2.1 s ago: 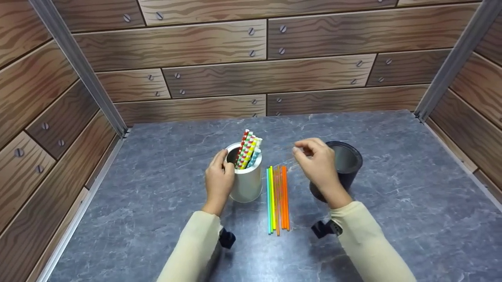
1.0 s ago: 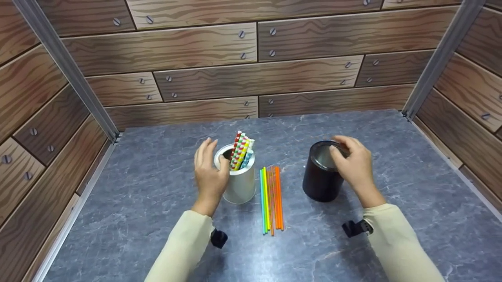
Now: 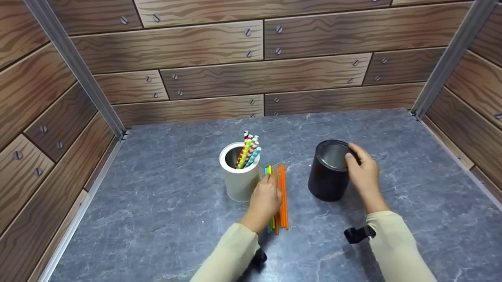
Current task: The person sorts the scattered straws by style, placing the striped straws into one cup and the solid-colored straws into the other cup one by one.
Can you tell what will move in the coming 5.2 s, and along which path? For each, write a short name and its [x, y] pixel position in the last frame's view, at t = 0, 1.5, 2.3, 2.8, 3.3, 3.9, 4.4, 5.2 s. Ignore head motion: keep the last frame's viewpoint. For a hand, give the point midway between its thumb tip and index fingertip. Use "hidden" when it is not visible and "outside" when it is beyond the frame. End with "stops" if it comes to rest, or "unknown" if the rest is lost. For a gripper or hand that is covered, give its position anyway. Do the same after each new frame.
blue plastic straw: [268, 203] [274, 204] [276, 203] [284, 189] [294, 173] [296, 139] [304, 132] [318, 146]
left hand: [283, 183] [281, 198] [284, 189] [294, 176] [301, 159] [300, 133] [304, 128] [322, 147]

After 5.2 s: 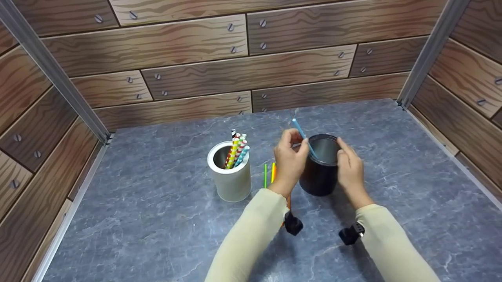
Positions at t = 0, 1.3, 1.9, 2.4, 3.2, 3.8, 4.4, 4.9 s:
blue plastic straw: [307, 141] [316, 145] [314, 145] [314, 145] [331, 144] stops
left hand: [311, 142] [320, 150] [319, 150] [319, 150] [300, 147] [285, 162] [276, 177] [273, 182]

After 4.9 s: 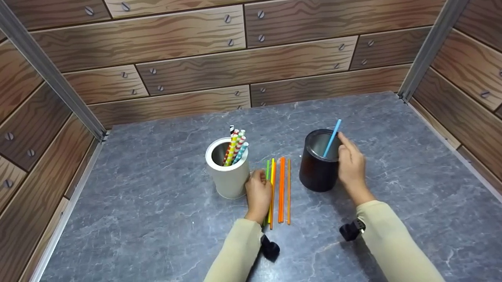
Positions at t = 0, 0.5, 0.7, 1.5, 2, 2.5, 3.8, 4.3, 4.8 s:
green plastic straw: [267, 193] [268, 192] [268, 192] [270, 192] [273, 191] [282, 187] [292, 150] [292, 143] [292, 142]
left hand: [273, 178] [273, 180] [275, 182] [279, 186] [284, 183] [294, 171] [296, 144] [294, 143] [292, 143]

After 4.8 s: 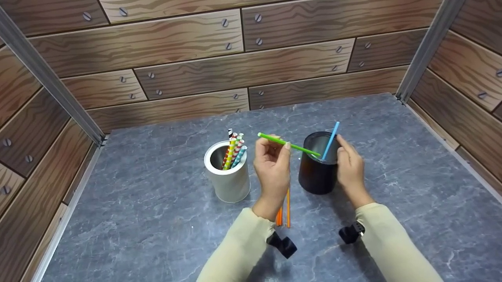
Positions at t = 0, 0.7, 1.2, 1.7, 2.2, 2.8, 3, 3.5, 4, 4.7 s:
green plastic straw: [290, 145] [302, 148] [310, 149] stops
left hand: [290, 146] [306, 151] [310, 152] [307, 155] [298, 161] [283, 176] [280, 180] [282, 187] stops

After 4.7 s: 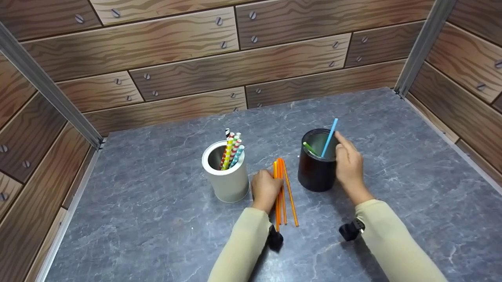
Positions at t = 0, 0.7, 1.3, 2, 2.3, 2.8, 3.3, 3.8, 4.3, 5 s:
orange plastic straw: [277, 198] [275, 198] [277, 195] [280, 182] [282, 177] [287, 169] [290, 160] [287, 145] [292, 145] [312, 150]
left hand: [284, 185] [282, 181] [281, 178] [281, 167] [284, 163] [289, 157] [289, 152] [284, 145] [292, 149] [302, 152]

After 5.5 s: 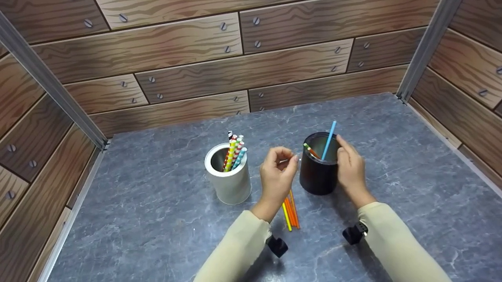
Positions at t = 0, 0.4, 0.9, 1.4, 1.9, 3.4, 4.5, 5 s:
yellow plastic straw: [282, 199] [282, 199] [282, 199] [282, 199] [282, 198] [280, 197] [285, 184] [287, 164]
left hand: [300, 159] [292, 162] [286, 173] [285, 182] [287, 186] [284, 184] [286, 170] [287, 153]

